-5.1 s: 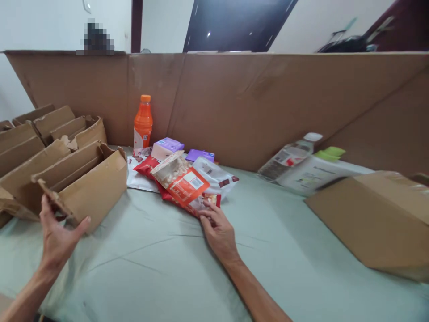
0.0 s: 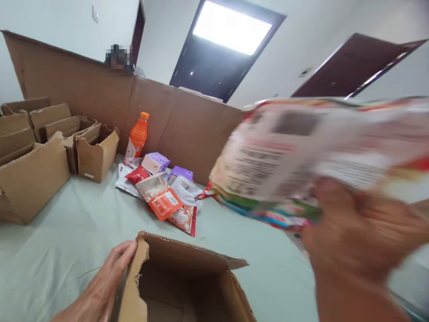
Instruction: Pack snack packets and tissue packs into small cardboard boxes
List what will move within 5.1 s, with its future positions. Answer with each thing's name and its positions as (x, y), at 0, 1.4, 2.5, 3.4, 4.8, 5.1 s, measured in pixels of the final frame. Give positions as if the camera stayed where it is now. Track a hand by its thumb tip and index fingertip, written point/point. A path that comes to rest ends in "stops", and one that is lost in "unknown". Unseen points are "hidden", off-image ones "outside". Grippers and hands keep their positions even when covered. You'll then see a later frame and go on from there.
cardboard box with taped flaps: (184, 286) (56, 192) (56, 183) stops
left hand: outside/(131, 246) (65, 226)/(6, 208) (119, 217)/(116, 202) (146, 233)/(147, 218) outside/(156, 298) outside/(159, 299)

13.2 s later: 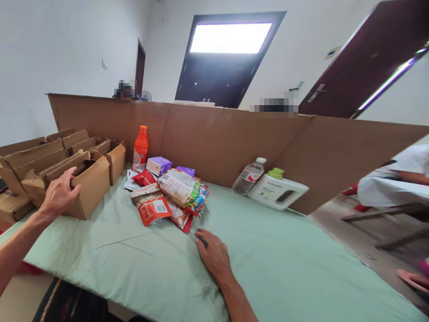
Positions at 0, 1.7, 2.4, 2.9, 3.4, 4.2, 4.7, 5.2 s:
cardboard box with taped flaps: (82, 185) (150, 256) (155, 240) (158, 231) (149, 213) (164, 232) (162, 225) (168, 224)
large multicolored snack bag: (183, 191) (183, 191) (183, 191) (185, 191) (245, 163) (163, 204) (152, 214) (156, 212)
left hand: (80, 180)/(74, 167) (106, 259)/(108, 213) unknown
right hand: (198, 239)/(193, 235) (195, 273)/(185, 252) (200, 186)/(209, 182) (192, 195)/(193, 197) (242, 177)/(244, 180) (175, 201)/(183, 216) (171, 229)/(161, 230) (185, 216)/(171, 219)

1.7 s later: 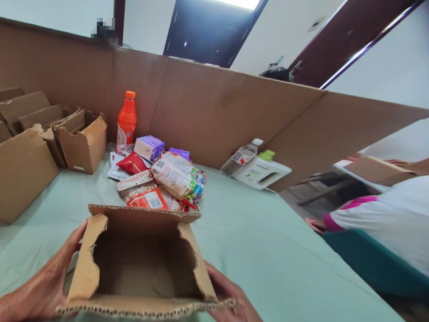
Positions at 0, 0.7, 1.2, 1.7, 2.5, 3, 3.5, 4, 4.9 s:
cardboard box with taped flaps: (142, 261) (147, 245) (151, 233) (147, 234) (171, 264) (169, 255) (173, 245) (171, 238) (164, 242)
large multicolored snack bag: (178, 177) (178, 177) (181, 181) (290, 154) (168, 221) (145, 221) (155, 229) (165, 231) hidden
right hand: (205, 295)/(184, 258) (196, 173)/(203, 166) (191, 188)/(189, 188) (282, 175)/(274, 176) (190, 220)/(202, 241) (174, 244)/(159, 241) (201, 236)/(177, 236) (245, 228)/(224, 218) (204, 289)/(189, 235)

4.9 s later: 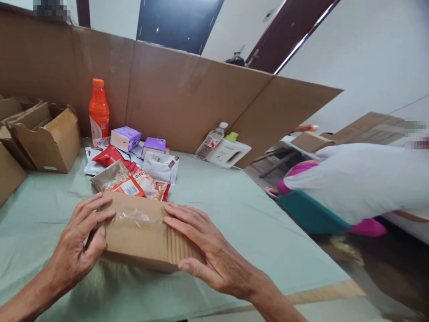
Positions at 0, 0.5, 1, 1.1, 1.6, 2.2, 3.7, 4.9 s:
small open cardboard box: (48, 139) (48, 139) (48, 139) (48, 139) hidden hidden (47, 148) hidden
cardboard box with taped flaps: (141, 233) (148, 226) (228, 263) (265, 264) (286, 198) (265, 169) (259, 179) (259, 179)
left hand: (99, 225)/(116, 216) (96, 223)/(115, 210) (164, 254)/(182, 236) (187, 238)/(203, 225) (215, 253)/(218, 234) (210, 270)/(212, 249) (53, 134)/(47, 121) unknown
right hand: (176, 268)/(162, 222) (173, 267)/(156, 229) (234, 302)/(219, 264) (262, 296)/(250, 262) (291, 206)/(295, 193) (264, 175)/(275, 168) (214, 226)/(211, 218) (214, 215)/(209, 202)

